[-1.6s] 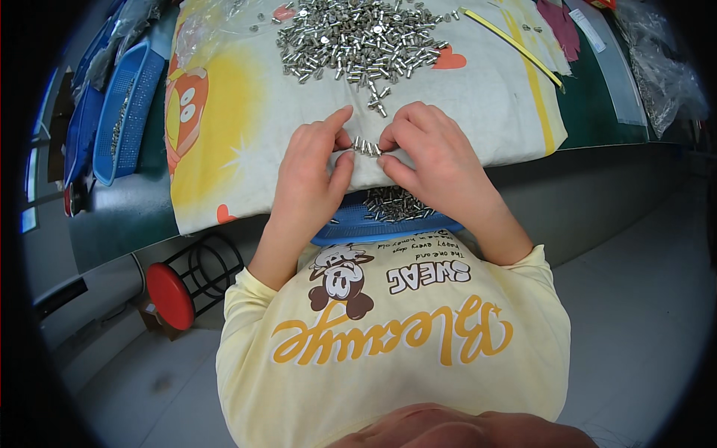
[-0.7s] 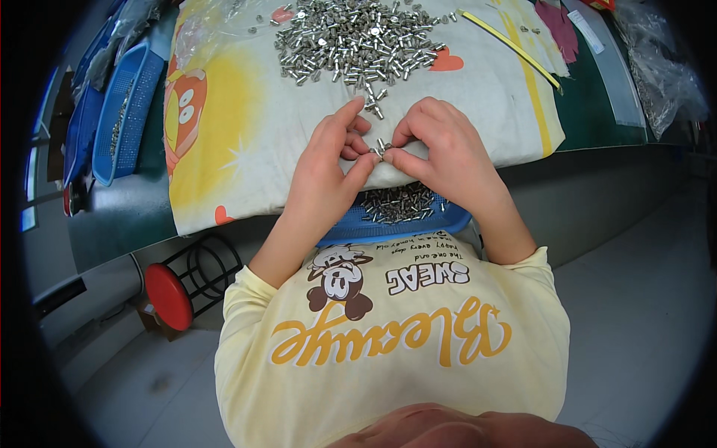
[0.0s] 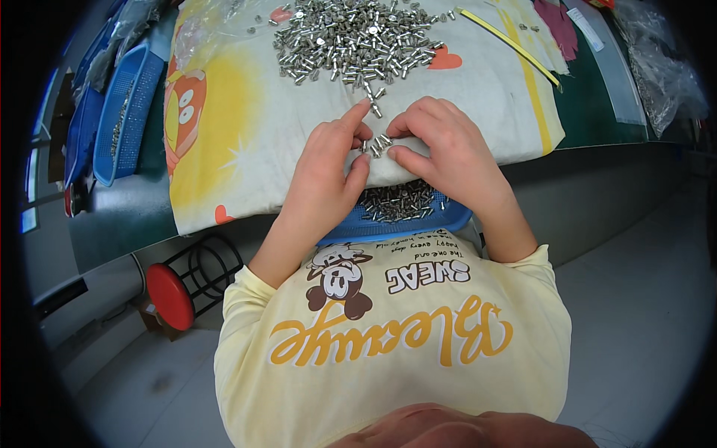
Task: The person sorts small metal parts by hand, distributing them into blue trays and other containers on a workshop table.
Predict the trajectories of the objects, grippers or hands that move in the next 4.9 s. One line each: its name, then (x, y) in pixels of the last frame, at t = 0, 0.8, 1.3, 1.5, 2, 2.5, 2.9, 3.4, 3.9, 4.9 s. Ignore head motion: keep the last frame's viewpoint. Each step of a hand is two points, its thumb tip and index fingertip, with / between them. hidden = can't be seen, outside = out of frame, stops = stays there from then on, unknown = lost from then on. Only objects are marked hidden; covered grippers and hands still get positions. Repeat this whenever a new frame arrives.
left hand: (362, 159)/(368, 102) (372, 161)/(374, 107) (371, 160)/(376, 106) (371, 160)/(372, 105) (374, 160)/(377, 110) (369, 157)/(370, 102) (372, 168)/(380, 115) (352, 110)/(338, 60) (365, 133)/(371, 76) (366, 149)/(375, 102)
right hand: (397, 151)/(401, 134) (398, 156)/(395, 140) (395, 156)/(390, 138) (398, 155)/(392, 131) (406, 159)/(404, 143) (396, 151)/(396, 130) (398, 164)/(397, 148) (425, 77)/(421, 50) (411, 106)/(385, 90) (404, 140)/(395, 125)

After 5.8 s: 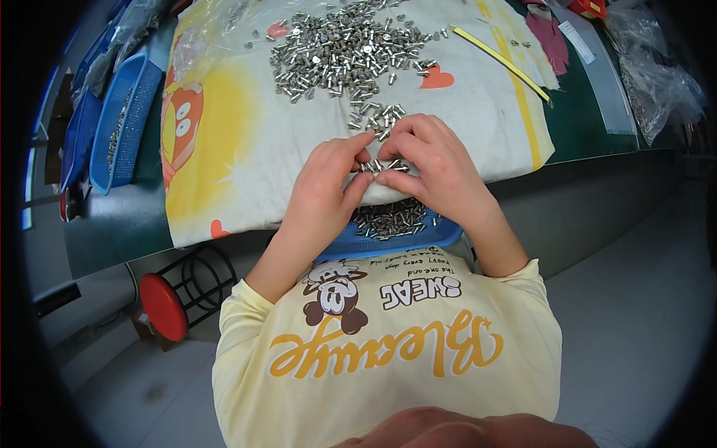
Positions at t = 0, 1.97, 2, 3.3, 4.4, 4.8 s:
small bunch of silver screws: (382, 166) (378, 165) (379, 165) (381, 159) (373, 171) (382, 184)
right hand: (385, 176)/(393, 157) (398, 176)/(408, 159) (399, 175)/(409, 158) (399, 168)/(403, 142) (388, 178)/(406, 168) (387, 194)/(396, 177)

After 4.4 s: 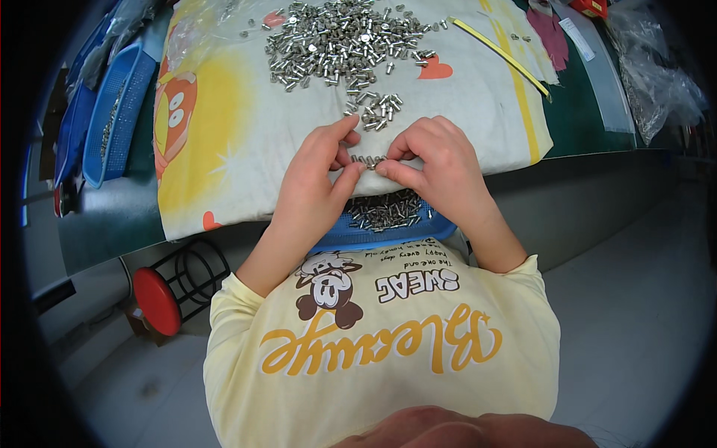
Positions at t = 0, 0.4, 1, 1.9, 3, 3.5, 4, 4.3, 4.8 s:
small bunch of silver screws: (369, 161) (378, 175) hidden hidden hidden hidden hidden hidden hidden
small bunch of silver screws: hidden hidden (374, 138) (378, 147) (382, 147) (382, 147) (378, 153) (366, 155) (374, 155)
left hand: (357, 167)/(357, 119) (362, 183)/(373, 135) (362, 151)/(373, 100) (369, 159)/(384, 118) (364, 158)/(371, 111) (365, 159)/(377, 112) (345, 166)/(354, 116) (340, 159)/(348, 113) (352, 165)/(364, 122)
right hand: (384, 169)/(402, 159) (383, 185)/(392, 168) (386, 146)/(382, 125) (395, 148)/(392, 135) (401, 156)/(405, 138) (397, 159)/(408, 144) (396, 168)/(404, 151) (382, 171)/(391, 156) (391, 170)/(401, 153)

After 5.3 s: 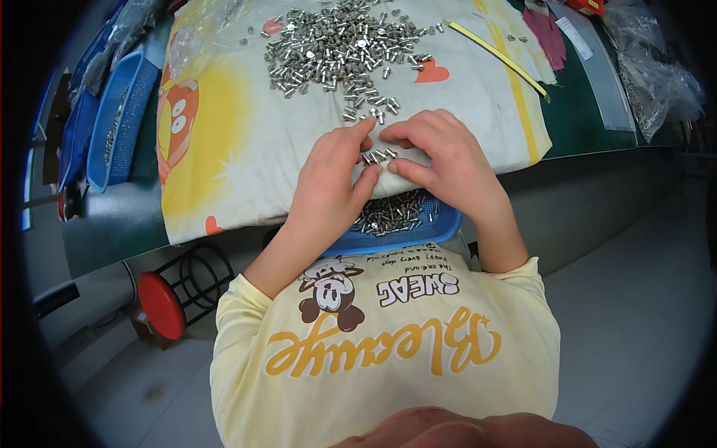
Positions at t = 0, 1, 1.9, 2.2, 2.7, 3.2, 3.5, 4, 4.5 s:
left hand: (370, 169)/(374, 121) (366, 173)/(370, 123) (357, 158)/(365, 106) (357, 161)/(367, 110) (348, 157)/(353, 108) (351, 162)/(358, 114) (343, 148)/(351, 103) (362, 159)/(369, 113) (363, 158)/(370, 117)
right hand: (395, 162)/(395, 142) (387, 174)/(385, 152) (383, 153)/(382, 133) (386, 152)/(380, 139) (381, 159)/(385, 142) (386, 153)/(386, 133) (400, 149)/(395, 134) (396, 156)/(385, 148) (393, 155)/(380, 135)

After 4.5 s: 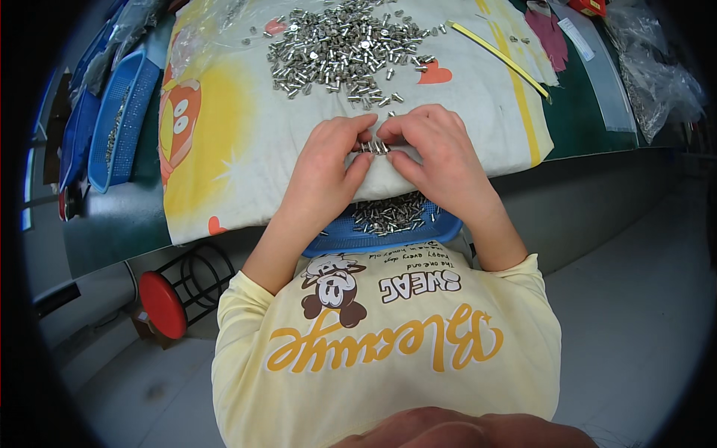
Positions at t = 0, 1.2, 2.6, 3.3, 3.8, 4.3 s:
small bunch of silver screws: (373, 147) (376, 153) (378, 150) (375, 158) (382, 170) hidden
left hand: (366, 159)/(373, 118) (353, 167)/(355, 116) (353, 166)/(357, 117) (362, 163)/(357, 111) (366, 178)/(373, 129) (344, 123)/(340, 71)
right hand: (396, 156)/(383, 136) (400, 162)/(409, 149) (410, 156)/(408, 140) (395, 158)/(405, 154) (395, 177)/(399, 164) (384, 120)/(382, 88)

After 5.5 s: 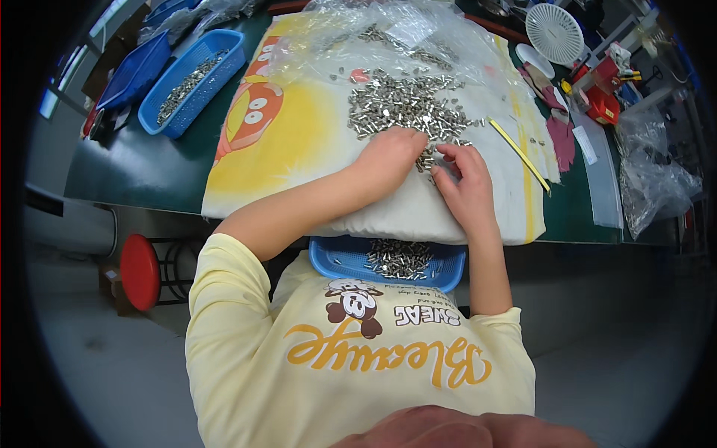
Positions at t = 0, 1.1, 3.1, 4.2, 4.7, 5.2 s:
large pile of silver screws: (408, 109) (406, 111) (404, 134) (408, 126) stops
left hand: (414, 158)/(419, 151) (392, 122)/(404, 106) (396, 204)/(401, 181) (385, 189)/(390, 172) (371, 145)/(369, 141) (351, 121)/(351, 116)
right hand: (436, 170)/(441, 149) (425, 120)/(416, 103) (402, 136)/(402, 133) (400, 144)/(398, 141) (389, 148)/(391, 143) (386, 166)/(388, 161)

